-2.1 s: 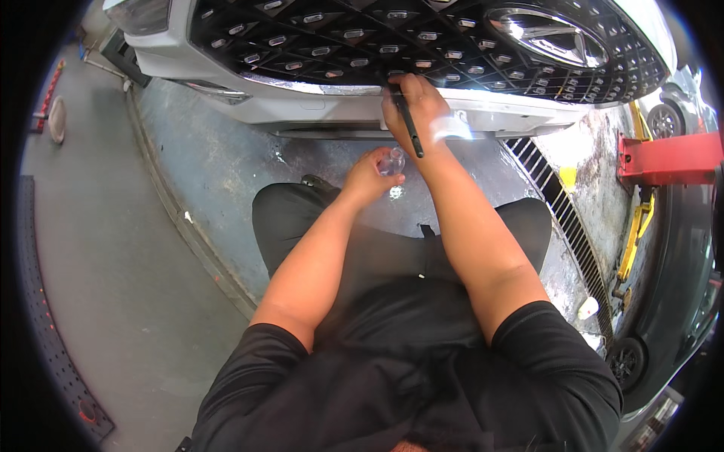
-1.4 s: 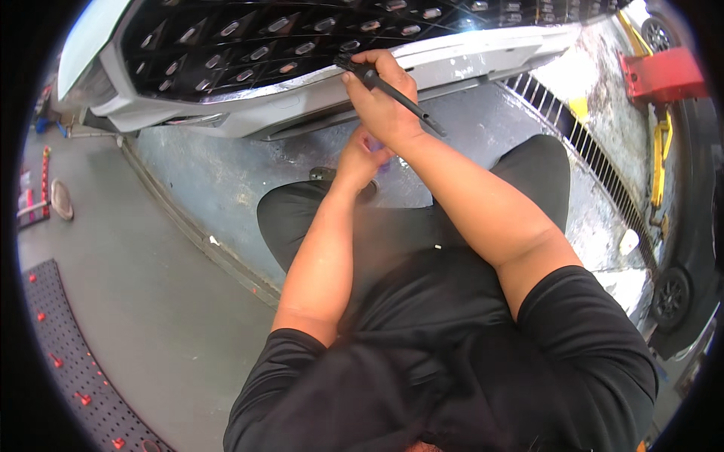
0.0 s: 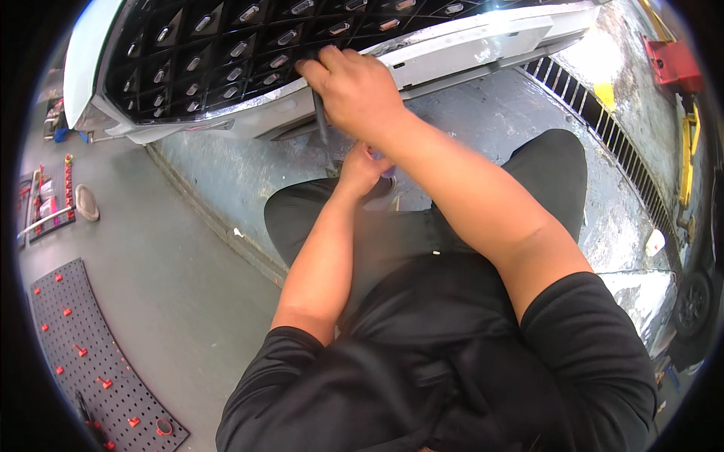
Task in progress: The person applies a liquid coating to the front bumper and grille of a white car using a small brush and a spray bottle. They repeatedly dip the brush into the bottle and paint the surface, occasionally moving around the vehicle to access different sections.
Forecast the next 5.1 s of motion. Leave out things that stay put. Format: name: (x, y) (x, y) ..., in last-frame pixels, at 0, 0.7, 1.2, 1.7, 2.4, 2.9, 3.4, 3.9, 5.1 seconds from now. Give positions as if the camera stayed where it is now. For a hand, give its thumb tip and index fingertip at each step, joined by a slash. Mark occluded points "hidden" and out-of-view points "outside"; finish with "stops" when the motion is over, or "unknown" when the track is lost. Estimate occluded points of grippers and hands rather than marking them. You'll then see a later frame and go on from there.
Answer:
black detailing brush: (319, 113) (371, 92) (393, 90) (382, 84) (364, 88) (475, 104) (481, 114) (483, 118) (477, 120)
small clear bottle of purple liquid: (382, 160) (386, 141) (394, 136) (395, 132) (395, 124) (395, 120) (391, 136) (399, 145) (399, 151)
left hand: (395, 156)/(385, 136) (400, 153)/(384, 130) (405, 149)/(387, 124) (409, 148)/(389, 121) (410, 141)/(389, 113) (409, 137)/(393, 109) (400, 149)/(387, 121) (408, 157)/(398, 128) (398, 161)/(400, 130)
right hand: (328, 89)/(316, 74) (358, 64)/(353, 48) (361, 63)/(368, 51) (361, 69)/(361, 58) (360, 59)/(346, 49) (438, 101)/(441, 86) (456, 111)/(448, 108) (446, 123)/(442, 117) (443, 129)/(436, 126)

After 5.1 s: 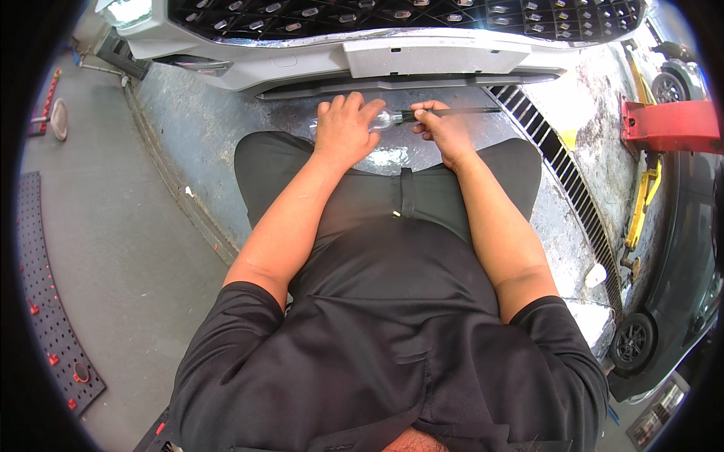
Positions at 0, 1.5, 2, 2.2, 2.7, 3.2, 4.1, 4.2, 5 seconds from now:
black detailing brush: (448, 112) (395, 79) (364, 56) (345, 59) (347, 76) (353, 77) (348, 67) (359, 72) (454, 115)
small clear bottle of purple liquid: (374, 122) (308, 83) (290, 77) (290, 74) (293, 75) (292, 74) (291, 76) (293, 73) (352, 93)
left hand: (371, 131)/(381, 104) (325, 90)/(305, 73) (306, 82)/(286, 66) (308, 79)/(288, 65) (309, 79)/(288, 64) (309, 78)/(287, 64) (309, 75)/(289, 63) (310, 75)/(290, 63) (368, 106)/(355, 76)
right hand: (417, 112)/(411, 110) (365, 70)/(378, 52) (341, 45)/(346, 34) (332, 48)/(331, 36) (337, 52)/(325, 44) (351, 54)/(339, 48) (324, 58)/(330, 46) (341, 54)/(348, 43) (426, 110)/(427, 98)

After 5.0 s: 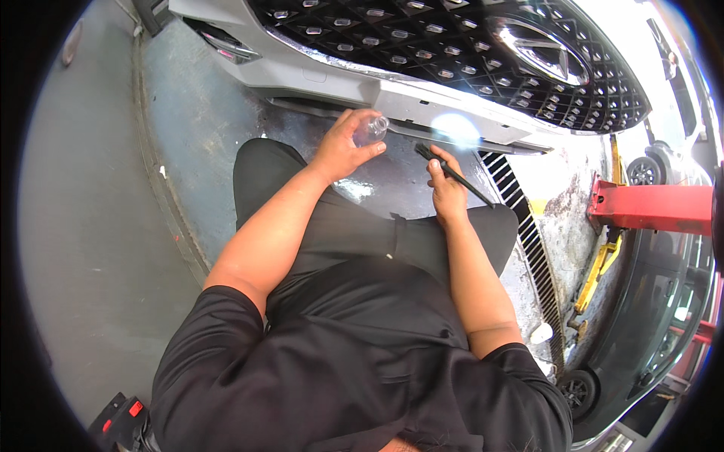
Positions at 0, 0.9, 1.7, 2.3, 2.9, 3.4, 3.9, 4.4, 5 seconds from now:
black detailing brush: (452, 173) (445, 162) (441, 163) (442, 163) (453, 167) (460, 169) (576, 74) (501, 19) (552, 31)
small clear bottle of purple liquid: (370, 130) (378, 163) (379, 164) (380, 165) (384, 157) (377, 144) (387, 143) stops
left hand: (381, 147)/(377, 115) (378, 177)/(386, 149) unknown
right hand: (429, 163)/(432, 151) (417, 158)/(414, 158) (415, 158)/(412, 160) (415, 159)/(412, 160) (431, 159)/(426, 159) (441, 159)/(435, 160) (522, 34)/(536, 25) outside outside

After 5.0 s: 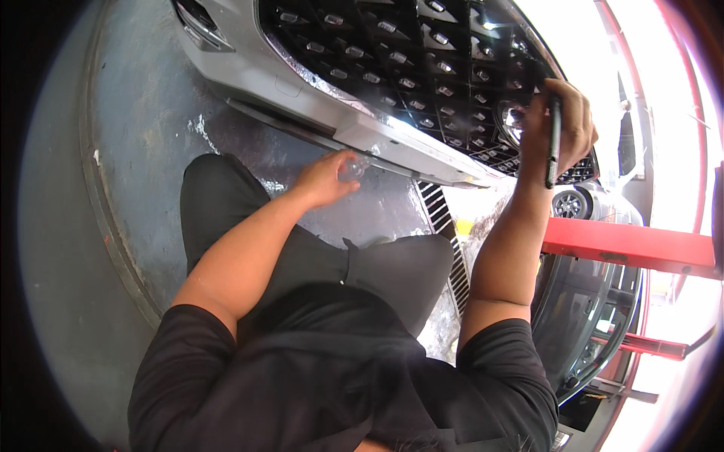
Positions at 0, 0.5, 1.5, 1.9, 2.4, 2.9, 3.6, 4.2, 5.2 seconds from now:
black detailing brush: (554, 130) (539, 110) (535, 107) (525, 100) (537, 122) (562, 155) (551, 131) (564, 136) (552, 130)
right hand: (548, 93)/(550, 81) (535, 67)/(537, 63) (518, 69)/(523, 69) (506, 65)/(512, 65) (523, 76)/(531, 81) (536, 103)/(542, 105) (524, 82)/(531, 90) (532, 91)/(537, 98) (520, 88)/(526, 91)

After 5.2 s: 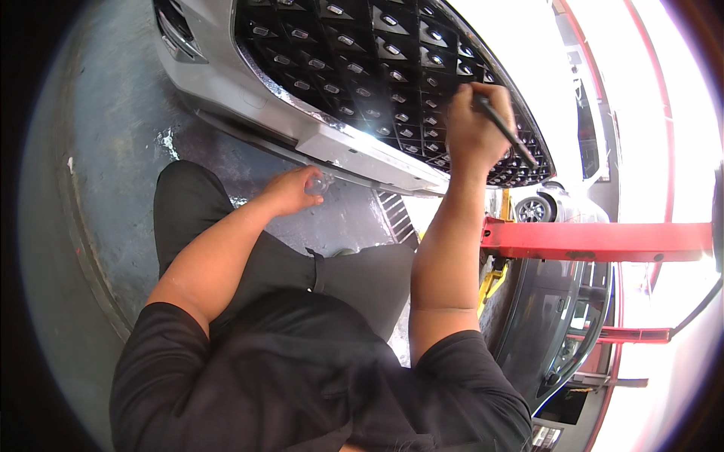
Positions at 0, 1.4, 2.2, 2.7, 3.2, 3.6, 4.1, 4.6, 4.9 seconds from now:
black detailing brush: (499, 123) (507, 149) (482, 105) (492, 106) (501, 101) (488, 94) (454, 93) (472, 86) (494, 121)
right hand: (467, 87)/(473, 90) (483, 99)/(487, 107) (461, 54)/(470, 47) (472, 61)/(478, 52) (476, 60)/(480, 52) (471, 58)/(478, 50) (457, 56)/(462, 46) (464, 58)/(471, 49) (480, 85)/(490, 77)

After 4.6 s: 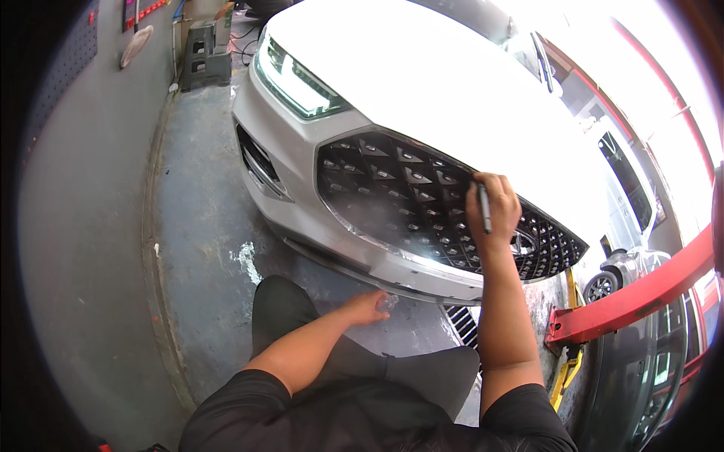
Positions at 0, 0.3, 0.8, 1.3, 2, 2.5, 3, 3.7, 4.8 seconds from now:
black detailing brush: (484, 205) (506, 226) (445, 320) (442, 336) (445, 338) (422, 339) (443, 353) (557, 386) (593, 419)
small clear bottle of purple liquid: (386, 302) (380, 307) (378, 303) (382, 315) (425, 330) (411, 353) (433, 365) (556, 395) (586, 420)
left hand: (387, 317)/(384, 297) (381, 320)/(380, 299) (380, 314)/(382, 292) (386, 327)/(387, 305) (433, 346)/(440, 322) (391, 345)/(396, 316) (176, 193)/(162, 171) unknown
right hand: (474, 185)/(476, 177) (490, 202)/(495, 193) (427, 309)/(426, 309) (431, 319)/(424, 319) (444, 316)/(413, 314) (418, 328)/(402, 332) (441, 343)/(428, 347) (564, 375)/(558, 376) (596, 418)/(592, 405)

